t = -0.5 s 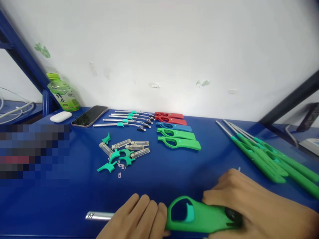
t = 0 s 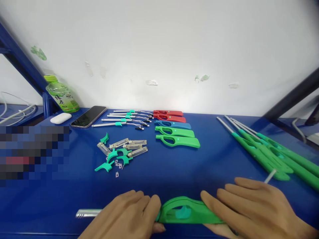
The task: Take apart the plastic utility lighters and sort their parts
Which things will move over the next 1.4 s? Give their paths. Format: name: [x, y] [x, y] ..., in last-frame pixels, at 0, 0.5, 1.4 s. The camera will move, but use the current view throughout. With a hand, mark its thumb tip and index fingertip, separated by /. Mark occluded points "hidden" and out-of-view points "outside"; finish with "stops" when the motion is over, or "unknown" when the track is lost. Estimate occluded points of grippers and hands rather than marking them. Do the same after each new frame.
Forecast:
green utility lighter body: [192, 212] [183, 198] [182, 205]
dark-handled screwdriver: [268, 179] [261, 171] [211, 223]
metal nozzle tube with teal collar: hidden [78, 206] [115, 204]
right hand: [211, 212]/[203, 197] [208, 203]/[197, 189] [183, 237]/[174, 191]

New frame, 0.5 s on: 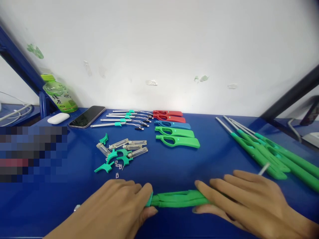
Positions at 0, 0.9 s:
green utility lighter body: [184, 199] [184, 206]
dark-handled screwdriver: [263, 171] [213, 224]
metal nozzle tube with teal collar: [78, 208] [116, 205]
left hand: [148, 204]/[144, 208] [139, 204]/[149, 195]
right hand: [210, 204]/[199, 190] [186, 238]/[175, 192]

